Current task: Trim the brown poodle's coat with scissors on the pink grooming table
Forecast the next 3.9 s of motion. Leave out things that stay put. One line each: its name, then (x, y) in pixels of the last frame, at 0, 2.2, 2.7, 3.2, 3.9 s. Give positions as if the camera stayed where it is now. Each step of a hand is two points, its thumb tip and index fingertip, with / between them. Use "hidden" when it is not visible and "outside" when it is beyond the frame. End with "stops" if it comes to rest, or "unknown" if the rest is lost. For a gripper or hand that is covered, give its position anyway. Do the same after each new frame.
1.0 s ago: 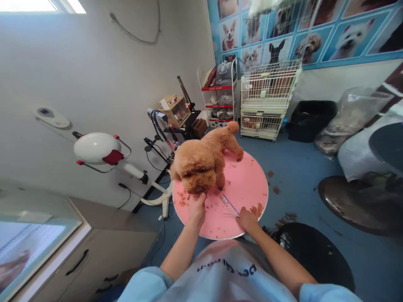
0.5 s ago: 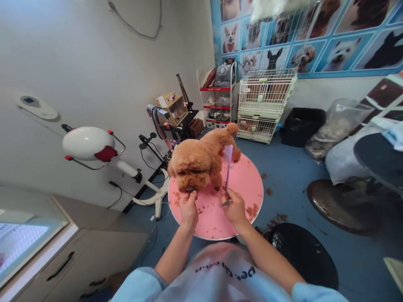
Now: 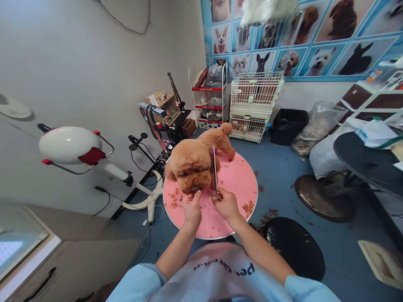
purple grooming comb: (215, 170) (225, 161) (232, 203) (238, 200) (238, 200)
curved steel scissors: (216, 195) (222, 183) (228, 202) (215, 175) (217, 180)
left hand: (201, 191)/(200, 191) (203, 183)/(201, 184) (191, 190)/(187, 188) unknown
right hand: (220, 196)/(216, 194) (221, 192)/(219, 188) (225, 212)/(227, 216) (207, 193)/(208, 189) (214, 192)/(210, 188)

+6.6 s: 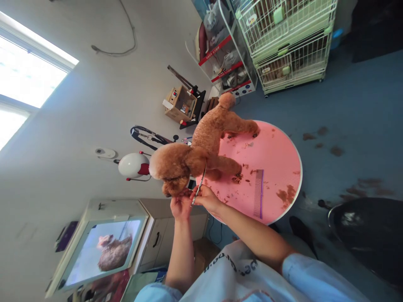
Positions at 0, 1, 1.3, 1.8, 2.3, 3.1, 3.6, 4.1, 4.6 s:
purple grooming comb: (259, 193) (259, 193) (259, 193) (259, 193) (249, 184) (234, 170) (259, 183) (264, 178) (264, 178)
curved steel scissors: (200, 185) (203, 178) (204, 179) (246, 202) (245, 194) (244, 179) (260, 181) (236, 183) (224, 175)
brown poodle: (201, 149) (200, 149) (200, 148) (196, 149) (188, 154) (187, 152) (185, 154) (181, 156) (179, 155)
left hand: (177, 191)/(180, 190) (174, 192)/(176, 194) (174, 193)/(176, 193) (176, 192)/(175, 184) (175, 190)/(176, 178) (183, 190)/(180, 179) (179, 191)/(177, 183) stops
right hand: (191, 200)/(194, 191) (200, 197)/(199, 188) (200, 197)/(201, 189) (250, 203)/(253, 203) unknown

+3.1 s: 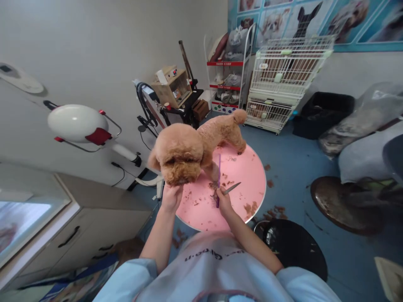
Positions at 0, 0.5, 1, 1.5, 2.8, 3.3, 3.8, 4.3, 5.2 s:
purple grooming comb: (219, 178) (231, 193) (237, 192) stops
curved steel scissors: (230, 189) (239, 193) (215, 190) (206, 179) (208, 178) (208, 177) (209, 178) (211, 179) (213, 176)
left hand: (182, 184)/(176, 171) (178, 184)/(173, 174) (180, 180)/(178, 178) (179, 180)/(178, 176) (176, 181)/(174, 176) (175, 183)/(173, 180) (176, 182)/(173, 181) stops
right hand: (216, 188)/(218, 194) (228, 194)/(229, 203) (208, 203)/(210, 197) (202, 189)/(204, 183) (206, 188)/(206, 184) (207, 189)/(207, 184) (209, 190)/(210, 182) (211, 190)/(210, 186) (215, 187)/(213, 184)

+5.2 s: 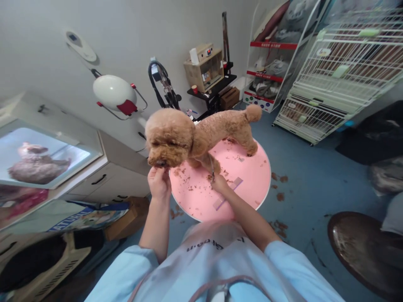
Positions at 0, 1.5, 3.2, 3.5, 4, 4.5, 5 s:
purple grooming comb: (230, 190) (230, 190) (230, 190) (230, 190) (230, 190) (236, 189) (224, 182)
curved steel scissors: (213, 169) (215, 168) hidden hidden (226, 198) (233, 193) (231, 183)
left hand: (164, 166)/(164, 165) (164, 166)/(162, 173) (164, 166)/(162, 169) (163, 166)/(162, 168) (180, 163)/(182, 165) (194, 170)/(187, 164) (165, 163)/(168, 161)

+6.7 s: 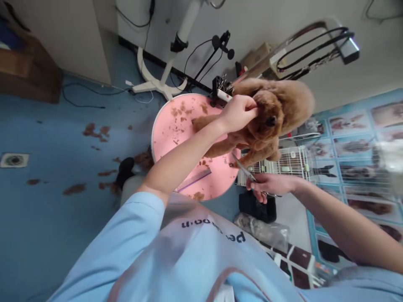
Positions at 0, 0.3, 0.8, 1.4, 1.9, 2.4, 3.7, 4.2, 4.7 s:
curved steel scissors: (247, 173) (262, 163) (257, 162) (253, 165) (256, 162) (252, 160) (233, 182) (212, 175) (225, 143)
brown poodle: (264, 117) (258, 120) (256, 121) (253, 118) (254, 117) (251, 117) (244, 114) (240, 130) (239, 123)
left hand: (261, 110)/(253, 115) (258, 110)/(252, 116) (264, 112)/(257, 120) (266, 113)/(259, 122) (270, 117)/(263, 125) (271, 119)/(264, 127) (216, 92)/(217, 97) (209, 99)/(212, 94) (212, 82)/(219, 88)
right hand: (251, 189)/(251, 193) (282, 166)/(263, 171) (268, 172)/(256, 167) (262, 173)/(252, 171) (266, 164)/(254, 167) (258, 168)/(249, 165) (231, 200)/(234, 197) (209, 180)/(203, 175) (224, 157)/(214, 143)

